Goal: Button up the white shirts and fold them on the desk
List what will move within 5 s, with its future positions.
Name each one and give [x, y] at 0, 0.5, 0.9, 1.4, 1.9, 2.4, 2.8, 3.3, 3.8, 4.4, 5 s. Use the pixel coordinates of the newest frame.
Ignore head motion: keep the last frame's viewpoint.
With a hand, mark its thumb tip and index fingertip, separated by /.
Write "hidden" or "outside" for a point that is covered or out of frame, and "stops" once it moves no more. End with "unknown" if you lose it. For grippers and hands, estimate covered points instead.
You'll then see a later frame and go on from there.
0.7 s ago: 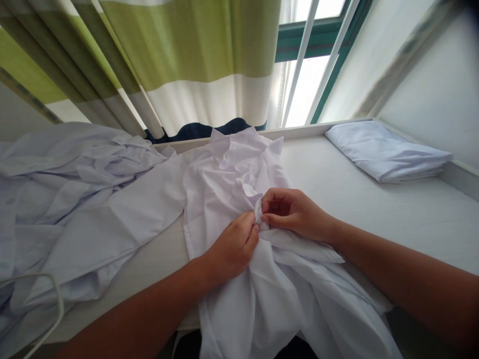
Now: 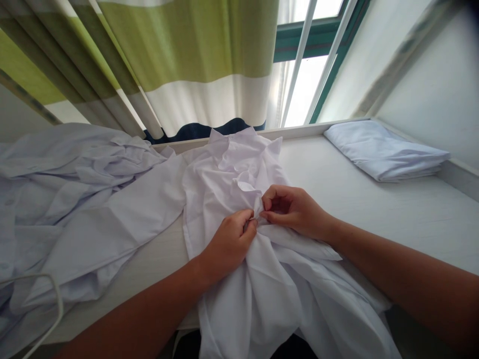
white button-up shirt: [254, 241] [255, 241] [255, 242] [255, 242] [256, 242] [255, 242] [256, 242] [255, 241] [255, 242] [254, 246] [259, 266]
left hand: [259, 220]/[254, 234] [260, 218]/[256, 227] [260, 218]/[259, 227] [261, 218]/[256, 229] [259, 216]/[255, 230] [261, 219]/[257, 233] [261, 215]/[255, 226] [263, 211]/[261, 216] [265, 215]/[263, 219] [251, 207]/[239, 220] [218, 288]/[200, 287]
right hand: [262, 217]/[270, 212] [262, 215]/[266, 208] [263, 214]/[270, 210] [263, 218]/[270, 209] [264, 217]/[271, 213] [263, 217]/[271, 213] [263, 217]/[271, 209] [263, 219]/[265, 213] [263, 219]/[268, 215] [286, 260]/[291, 243] outside

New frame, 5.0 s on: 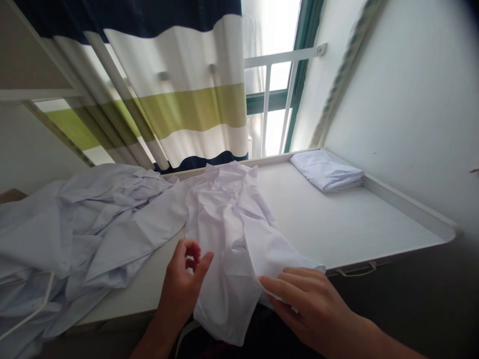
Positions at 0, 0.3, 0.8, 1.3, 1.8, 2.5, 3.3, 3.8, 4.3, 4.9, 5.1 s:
white button-up shirt: [236, 244] [236, 249] [233, 267] [224, 246] [223, 232] [221, 212] [227, 226] [232, 236] [235, 231] [231, 234] [233, 235]
left hand: [211, 253]/[201, 256] [227, 319]/[214, 301] unknown
right hand: [274, 294]/[259, 285] [269, 339]/[249, 318] [332, 288]/[318, 272] [308, 229]/[304, 233] [247, 180]/[252, 183] [236, 171]/[232, 164] [301, 211]/[296, 208] [334, 244]/[325, 234] [352, 152]/[332, 146] [238, 182]/[242, 170] [246, 193]/[255, 174]

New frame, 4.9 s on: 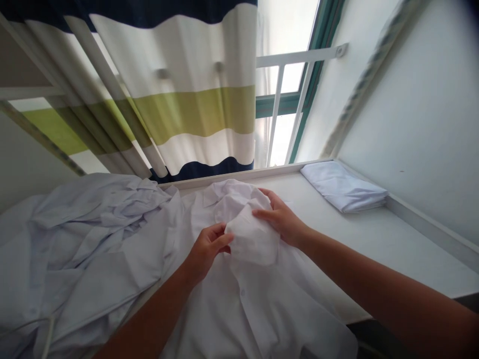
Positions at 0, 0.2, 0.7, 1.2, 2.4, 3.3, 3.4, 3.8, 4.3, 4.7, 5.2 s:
white button-up shirt: [243, 274] [243, 270] [245, 265] [245, 262] [246, 266] stops
left hand: [233, 233]/[240, 235] [229, 227]/[228, 237] [237, 239]/[241, 233] [238, 237]/[228, 230] [243, 239]/[239, 246] [244, 241]/[242, 246] [246, 243]/[244, 248] [246, 245]/[246, 247] [246, 244]/[245, 246] [244, 242]/[241, 247] [247, 242]/[242, 243]
right hand: [252, 209]/[255, 190] [258, 217]/[268, 194] [244, 247]/[245, 249] [248, 232]/[246, 240] [247, 244]/[243, 238] [250, 240]/[244, 239] stops

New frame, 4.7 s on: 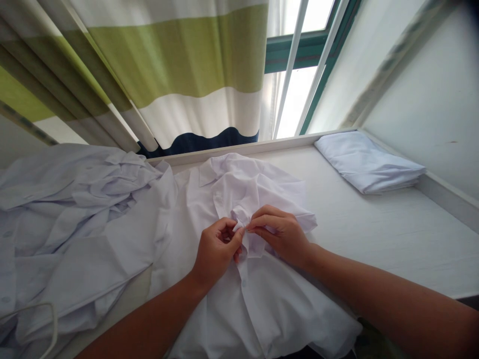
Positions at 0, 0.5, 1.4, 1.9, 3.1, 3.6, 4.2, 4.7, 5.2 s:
right hand: [252, 227]/[248, 231] [250, 225]/[247, 228] [252, 225]/[242, 219] [251, 227]/[244, 225] [251, 227]/[250, 229] stops

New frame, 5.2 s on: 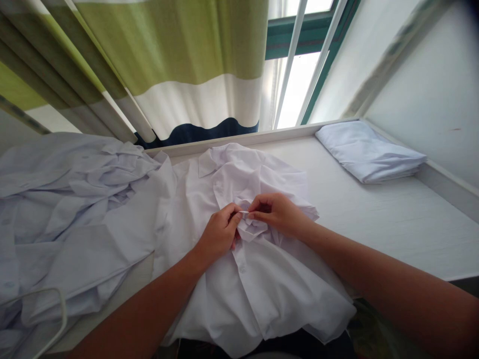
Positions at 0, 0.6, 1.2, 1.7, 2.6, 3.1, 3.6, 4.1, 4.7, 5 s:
left hand: [244, 213]/[245, 221] [244, 211]/[246, 218] [247, 212]/[248, 214] [254, 218]/[248, 215] [249, 213]/[246, 221] [249, 212]/[244, 221] [249, 210]/[244, 217] [250, 211]/[245, 218] [251, 215]/[248, 219] [251, 217]/[248, 219]

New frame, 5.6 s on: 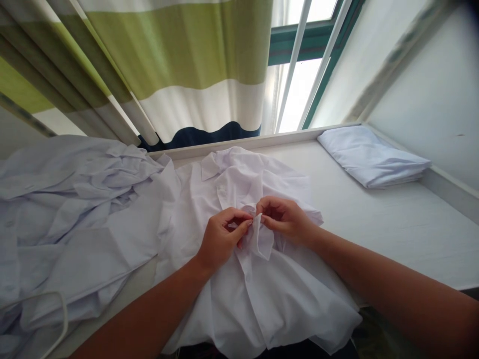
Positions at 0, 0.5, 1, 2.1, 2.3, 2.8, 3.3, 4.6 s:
white button-up shirt: [251, 249] [251, 249] [250, 249] [249, 249] [249, 250] [249, 249] [250, 252] [228, 265]
left hand: [253, 220]/[252, 221] [252, 221]/[254, 221] [252, 225]/[254, 222] [251, 226]/[251, 231] [250, 225]/[248, 229] [250, 221]/[249, 220] [245, 217]/[248, 227] [93, 261]/[92, 240]
right hand: [258, 218]/[259, 217] [257, 218]/[258, 218] [256, 221]/[258, 221] [258, 230]/[260, 230] [256, 226]/[258, 227] [259, 223]/[252, 216] [296, 202]/[291, 197] [111, 246]/[112, 238]

